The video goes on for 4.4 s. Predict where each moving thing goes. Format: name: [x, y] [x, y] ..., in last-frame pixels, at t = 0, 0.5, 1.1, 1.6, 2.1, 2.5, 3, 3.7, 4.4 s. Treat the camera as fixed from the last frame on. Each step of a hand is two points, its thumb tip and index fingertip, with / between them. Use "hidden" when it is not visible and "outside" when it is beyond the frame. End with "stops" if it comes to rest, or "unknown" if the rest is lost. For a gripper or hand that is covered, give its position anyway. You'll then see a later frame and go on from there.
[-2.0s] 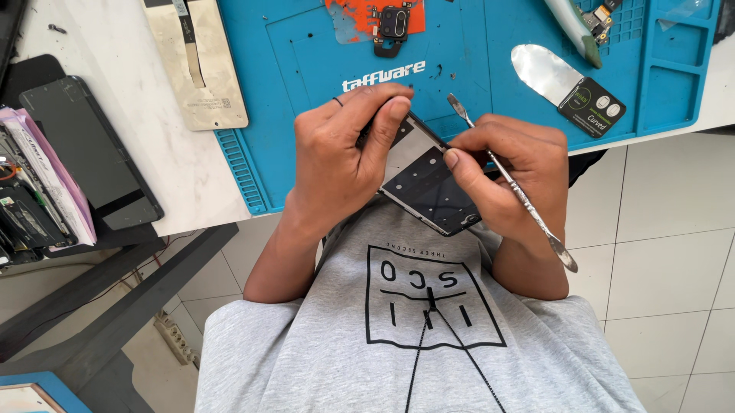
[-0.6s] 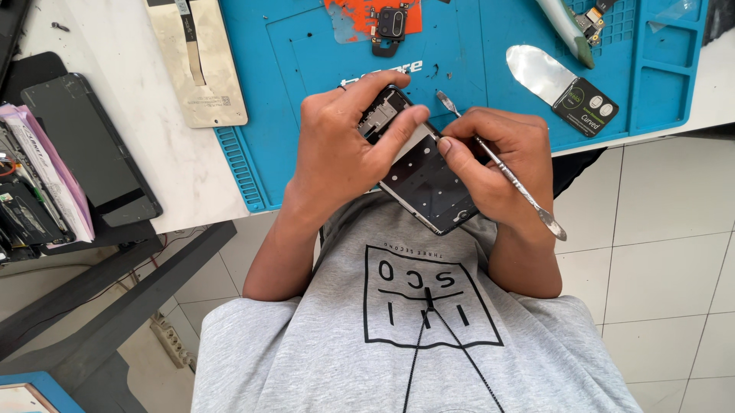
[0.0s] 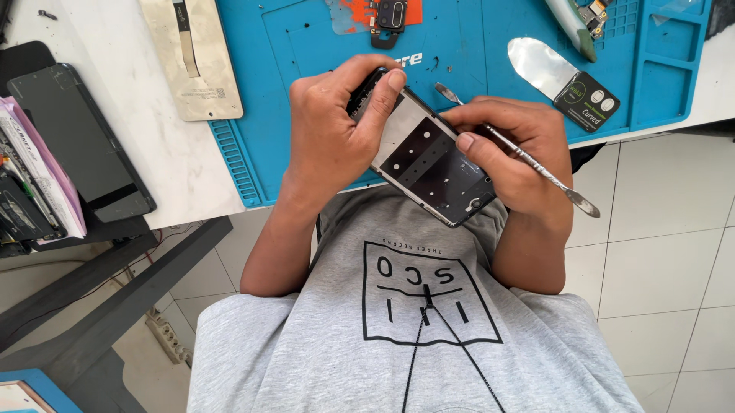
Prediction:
black and silver phone frame: [419, 148] [421, 155] [421, 155] [417, 156] [364, 144] [350, 129] stops
double-ended metal spudger: [517, 150] [514, 151] [512, 153] [506, 155] [539, 203] [512, 208] [464, 177] [444, 176] [441, 178]
flat curved pry blade with black label: [563, 84] [563, 84] [563, 84] [563, 84] [563, 84] [563, 84] [563, 84] [552, 94] [497, 126]
left hand: [398, 73]/[400, 76] [410, 85]/[404, 79] [402, 82]/[404, 79] [398, 80]/[405, 78] [341, 69]/[340, 54] [393, 105]/[396, 108] [502, 242]/[505, 212] [461, 192]/[465, 161] [459, 183]/[462, 153]
right hand: [460, 137]/[444, 122] [460, 136]/[444, 125] [461, 137]/[444, 127] [452, 124]/[439, 119] [516, 169]/[516, 168] [502, 172]/[499, 175] [481, 166]/[497, 154] [562, 80]/[562, 84] [498, 105]/[496, 122]

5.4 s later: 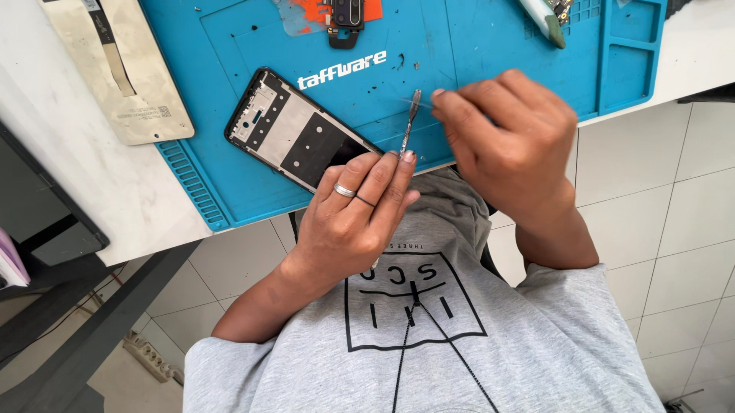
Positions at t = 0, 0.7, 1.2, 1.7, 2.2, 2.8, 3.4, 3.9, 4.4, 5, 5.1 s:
flat curved pry blade with black label: [454, 114] [440, 113] [474, 97] [435, 102] [435, 104] [450, 80] [446, 97] [452, 86] [457, 79] [445, 94] [470, 85]
left hand: [419, 191]/[411, 156] [414, 189]/[407, 158] [407, 191]/[400, 156] [401, 179]/[399, 151] [400, 183]/[398, 154] [400, 187]/[400, 166] [398, 182]/[406, 164] [404, 178]/[407, 169] [412, 171]/[403, 176] [414, 186]/[409, 166] [403, 193]/[401, 152]
right hand: [436, 93]/[440, 102] [425, 107]/[431, 113] [462, 83]/[462, 89] [436, 83]/[425, 95] [428, 99]/[418, 94] [432, 69]/[429, 72] [445, 83]/[443, 104] [467, 71]/[455, 99] [458, 61]/[456, 86] [431, 79]/[434, 91] [449, 70]/[450, 76]

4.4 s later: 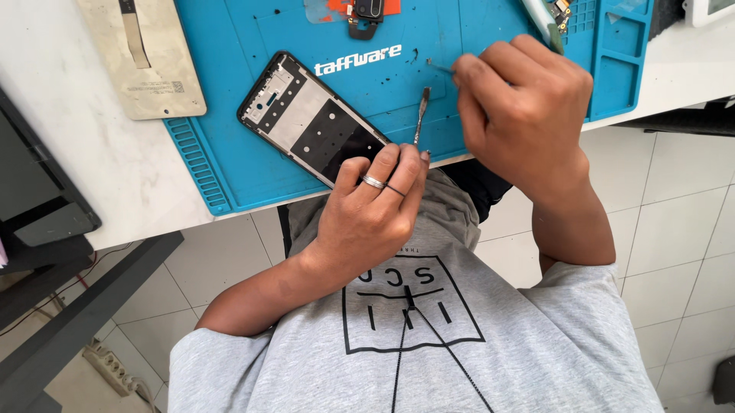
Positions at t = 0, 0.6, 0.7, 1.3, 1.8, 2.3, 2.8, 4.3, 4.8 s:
black and silver phone frame: [319, 126] [319, 126] [319, 126] [319, 126] [319, 126] [319, 126] [319, 126] [340, 128] [342, 214]
double-ended metal spudger: [408, 171] [411, 167] [401, 172] [400, 171] [396, 171] [407, 183] [379, 242] [468, 135] [580, 153]
flat curved pry blade with black label: [465, 78] [453, 92] [477, 84] [454, 100] [453, 81] [501, 53] stops
left hand: [426, 156]/[415, 163] [427, 171]/[423, 153] [418, 175]/[417, 137] [417, 166]/[418, 136] [409, 167]/[415, 136] [396, 211]/[418, 184] [395, 239]/[402, 229] [324, 164]/[307, 122] [315, 215]/[320, 210]
right hand: [472, 56]/[468, 81] [445, 73]/[447, 84] [463, 65]/[464, 70] [439, 83]/[439, 94] [445, 60]/[454, 76] [445, 93]/[443, 115] [419, 202]/[410, 190] [377, 102]/[391, 111] [517, 131]/[540, 120]

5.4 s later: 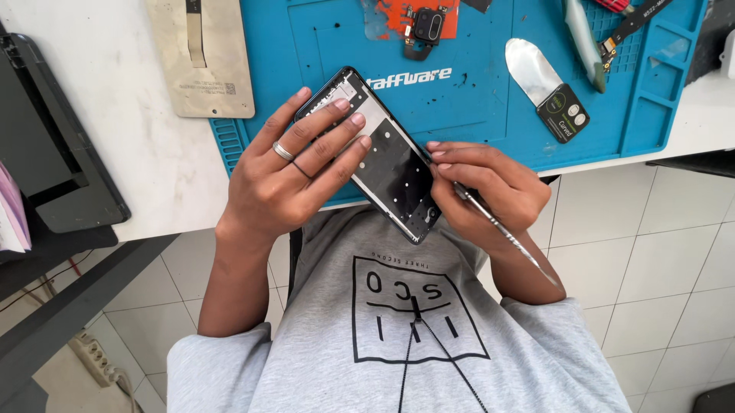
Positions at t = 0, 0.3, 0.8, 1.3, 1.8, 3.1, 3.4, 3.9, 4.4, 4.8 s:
black and silver phone frame: [378, 154] [378, 153] [375, 152] [374, 151] [372, 152] [370, 151] stops
double-ended metal spudger: [490, 217] [492, 218] [490, 218] [476, 222] [482, 229] [446, 170] [428, 159] [440, 186] [443, 173] [434, 168]
left hand: [359, 146]/[366, 143] [356, 146]/[367, 140] [353, 141]/[365, 139] [346, 145]/[364, 139] [343, 149]/[364, 141] stops
right hand: [431, 157]/[441, 172] [430, 159]/[441, 174] [429, 158]/[441, 173] [427, 153]/[433, 177] [430, 159]/[438, 183] [373, 101]/[383, 123] [357, 88]/[369, 109] [386, 117]/[386, 134] [381, 104]/[382, 127] [369, 93]/[375, 116]

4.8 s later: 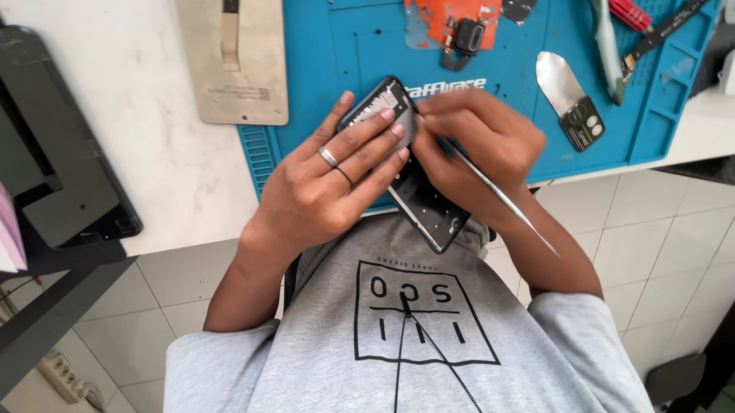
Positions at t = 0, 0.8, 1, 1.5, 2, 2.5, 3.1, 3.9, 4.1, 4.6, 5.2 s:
double-ended metal spudger: [486, 182] [481, 180] [497, 215] [484, 195] [525, 186] [517, 205] [501, 211] [502, 219] [494, 203] [486, 193] [489, 190]
right hand: [419, 106]/[424, 129] [416, 104]/[424, 130] [435, 138]/[443, 164] [426, 114]/[432, 137] [441, 120]/[448, 141] [438, 134]/[451, 156] [433, 131]/[445, 154] [442, 143]/[450, 163] [432, 126]/[443, 144] [430, 115]/[438, 138] [432, 110]/[441, 136]

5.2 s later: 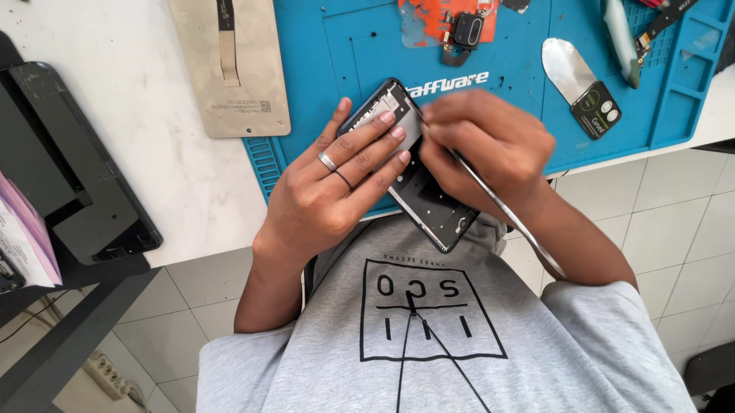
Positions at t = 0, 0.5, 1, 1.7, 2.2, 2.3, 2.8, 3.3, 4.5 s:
double-ended metal spudger: [490, 193] [495, 191] [488, 162] [495, 163] [460, 181] [463, 182] [525, 113] [549, 83] [485, 141]
right hand: [428, 115]/[438, 140] [419, 115]/[433, 138] [406, 94]/[422, 118] [411, 95]/[426, 122] [407, 110]/[428, 130] [406, 108]/[440, 136] [411, 85]/[442, 104] [422, 76]/[454, 83] [404, 89]/[429, 112]

